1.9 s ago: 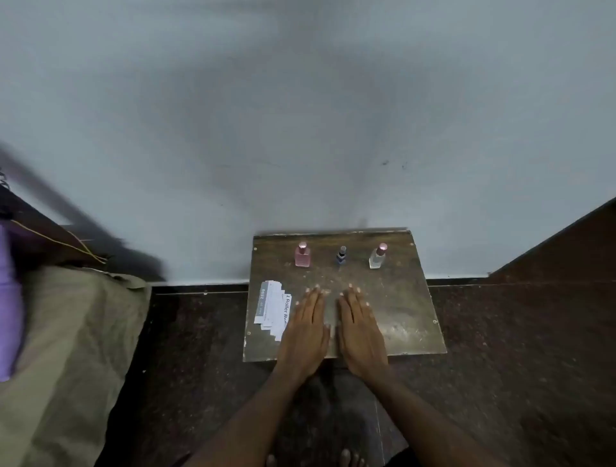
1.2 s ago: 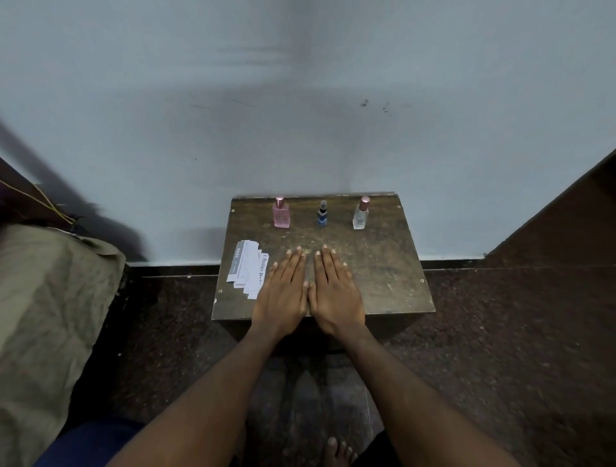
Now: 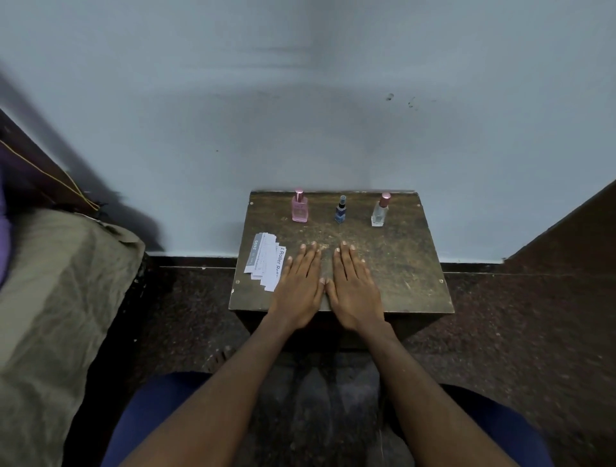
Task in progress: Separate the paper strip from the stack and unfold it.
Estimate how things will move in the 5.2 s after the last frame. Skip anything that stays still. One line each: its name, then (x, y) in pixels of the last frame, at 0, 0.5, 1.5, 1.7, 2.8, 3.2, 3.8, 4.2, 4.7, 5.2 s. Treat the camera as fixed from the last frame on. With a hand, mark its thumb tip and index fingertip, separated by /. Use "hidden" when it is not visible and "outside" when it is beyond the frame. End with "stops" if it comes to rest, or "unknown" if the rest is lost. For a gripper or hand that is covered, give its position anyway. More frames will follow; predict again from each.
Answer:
white paper strip: hidden hidden hidden hidden (300, 254) (292, 261) (281, 243) (282, 248) (287, 254) (298, 248)
paper strip with grey printed side: (254, 251) (254, 251) (243, 249) (243, 250) hidden hidden hidden hidden (290, 270) (285, 265)
left hand: (321, 276)/(316, 247) (315, 283)/(304, 252) (244, 257)/(236, 252) (246, 258)/(234, 251) (288, 247)/(280, 243) (287, 262)/(291, 264) (279, 253)/(282, 258) (271, 246)/(282, 250) (289, 255)/(290, 245) (285, 255)/(298, 241)
right hand: (327, 277)/(340, 250) (333, 276)/(360, 251) (294, 265)/(292, 263) (292, 266)/(290, 263) (301, 250)/(293, 245) (295, 247)/(302, 242) (281, 263)/(285, 262) (286, 261)/(291, 258) (282, 255)/(293, 246) (299, 239)/(305, 238)

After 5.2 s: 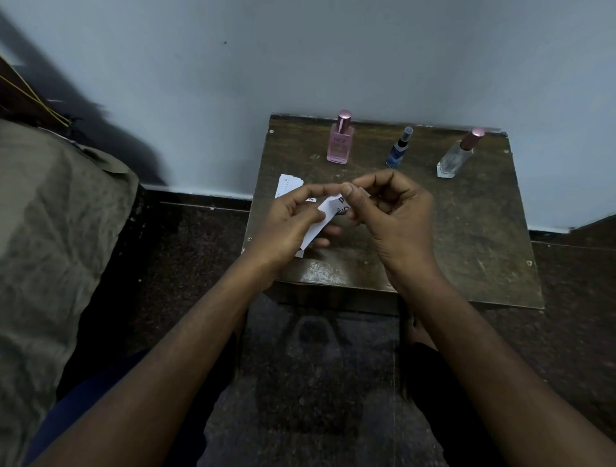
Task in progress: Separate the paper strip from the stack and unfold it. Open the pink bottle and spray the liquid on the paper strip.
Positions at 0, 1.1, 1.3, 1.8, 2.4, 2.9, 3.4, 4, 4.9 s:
white paper strip: (340, 203) (357, 204) (360, 200) (355, 216) (414, 189) (352, 232) (339, 250) (337, 245) (337, 242)
paper strip with grey printed side: (317, 224) (317, 224) (320, 229) (322, 231) (310, 220) (291, 224) (296, 226) (305, 233) (305, 233)
left hand: (319, 211)/(339, 193) (335, 207)/(332, 205) (335, 209)/(335, 208) (331, 207)/(331, 205) (314, 200)/(316, 201) (294, 205)/(286, 201) (297, 188)/(290, 190) (320, 190)/(320, 182) (343, 153)/(336, 130)
right hand: (346, 190)/(354, 190) (339, 206)/(347, 202) (338, 206)/(342, 194) (338, 204)/(337, 197) (399, 177)/(398, 176) (355, 231)/(339, 221) (350, 230)/(343, 219) (339, 236)/(340, 213) (358, 208)/(356, 205)

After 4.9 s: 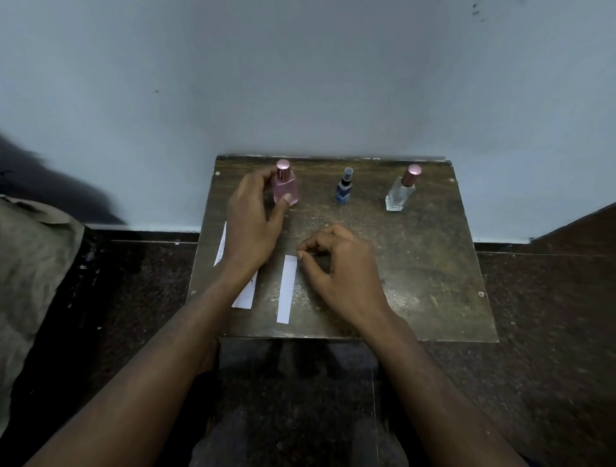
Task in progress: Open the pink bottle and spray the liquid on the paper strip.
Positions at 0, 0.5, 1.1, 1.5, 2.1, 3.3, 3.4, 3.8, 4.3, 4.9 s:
white paper strip: (287, 289) (287, 289) (287, 289) (287, 289) (287, 289) (287, 289) (287, 289) (287, 289) (282, 291) (289, 375)
pink perfume bottle: (285, 190) (298, 214) (288, 236) (288, 230) (289, 224) (312, 258) (311, 256) (321, 248) (336, 240) (331, 416)
metallic pink bottle cap: (283, 169) (302, 193) (308, 214) (342, 201) (356, 241) hidden hidden hidden hidden (345, 260)
left hand: (285, 197)/(276, 173) (294, 217)/(289, 187) (290, 240)/(288, 210) (286, 232)/(283, 204) (289, 227)/(284, 196) (281, 215)/(288, 209) (281, 215)/(287, 211) (278, 225)/(283, 203) (294, 259)/(286, 253) (277, 345)/(273, 345)
right hand: (303, 253)/(301, 251) (331, 224)/(337, 211) (304, 223)/(309, 209) (333, 209)/(344, 203) (348, 243)/(349, 243) (298, 237)/(288, 240) (297, 238)/(287, 239) (322, 220)/(298, 223) (332, 213)/(328, 182) (307, 393)/(309, 343)

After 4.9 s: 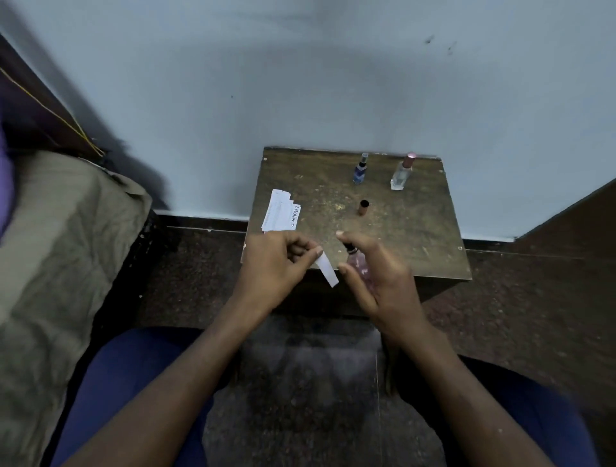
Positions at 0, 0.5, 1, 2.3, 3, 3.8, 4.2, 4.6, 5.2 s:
white paper strip: (326, 269) (333, 311) (322, 280) (314, 280) (305, 280) (303, 276) (306, 279) (307, 276) (311, 278)
pink perfume bottle: (358, 267) (379, 314) (346, 286) (352, 291) (359, 293) (370, 303) (372, 300) stops
left hand: (319, 250)/(317, 249) (310, 280)/(307, 283) (309, 260)/(306, 261) (295, 255)/(292, 253) (294, 257)/(290, 256) (295, 258)/(291, 256) (296, 259)/(292, 259) (292, 253)/(292, 259) (290, 251)/(291, 261)
right hand: (343, 259)/(345, 229) (381, 269)/(361, 303) (333, 281)/(336, 251) (336, 282)/(336, 250) (345, 278)/(346, 258) (357, 287)/(358, 264) (357, 286)/(360, 259) stops

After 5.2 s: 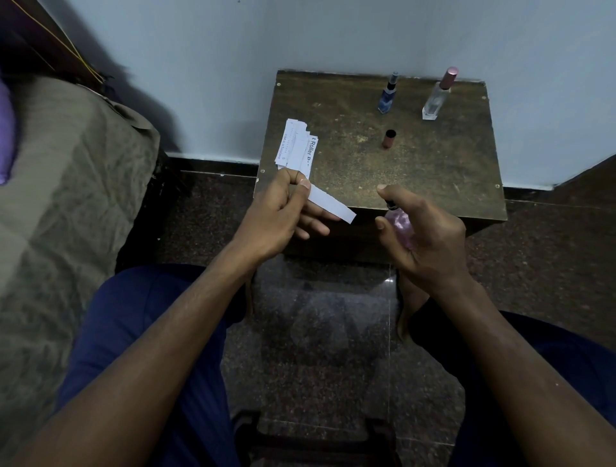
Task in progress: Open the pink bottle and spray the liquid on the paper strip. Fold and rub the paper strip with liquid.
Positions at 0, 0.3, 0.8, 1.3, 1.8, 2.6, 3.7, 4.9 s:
white paper strip: (330, 203) (331, 203) (328, 204) (326, 208) (334, 207) (335, 198) (333, 193) (383, 202)
pink perfume bottle: (399, 227) (402, 228) (410, 221) (408, 206) (381, 169) (343, 92) (340, 98) (340, 98)
left hand: (306, 178)/(307, 189) (305, 177)/(309, 188) (305, 178)/(310, 189) (310, 184)/(311, 195) (326, 189)/(322, 196) (328, 182)/(327, 190) (324, 176)/(323, 184) (375, 200)/(372, 209)
right hand: (383, 214)/(387, 187) (384, 214)/(387, 188) (395, 211)/(413, 176) (390, 202)/(409, 191) (378, 166)/(387, 143) (347, 89)/(352, 77) (360, 74)/(377, 58) (388, 197)/(393, 195)

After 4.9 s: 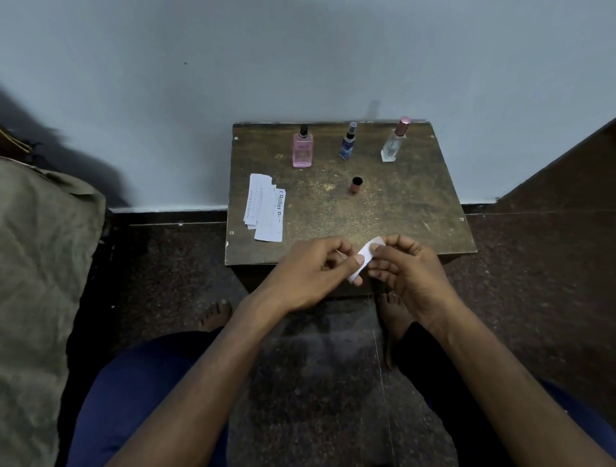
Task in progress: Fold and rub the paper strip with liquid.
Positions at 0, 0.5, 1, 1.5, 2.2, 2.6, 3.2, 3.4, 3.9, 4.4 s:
white paper strip: (366, 257) (354, 248) (332, 268) (347, 248) (333, 244) (338, 244) (343, 243) (339, 254) (338, 252) (330, 253)
left hand: (358, 258)/(356, 265) (314, 267)/(319, 265) (322, 242)/(341, 256) (321, 249)/(335, 264) (314, 235)/(322, 222) (319, 250)/(329, 263) (319, 257)/(318, 257) (312, 257)/(308, 259) (308, 258)/(310, 253) (298, 256)/(304, 252)
right hand: (368, 250)/(374, 248) (359, 240)/(361, 241) (341, 251)/(340, 257) (364, 226)/(363, 230) (340, 235)/(340, 240) (355, 222)/(353, 225) (369, 233)/(371, 232) (365, 250)/(370, 252) (364, 252)/(365, 245) (358, 253)/(357, 250)

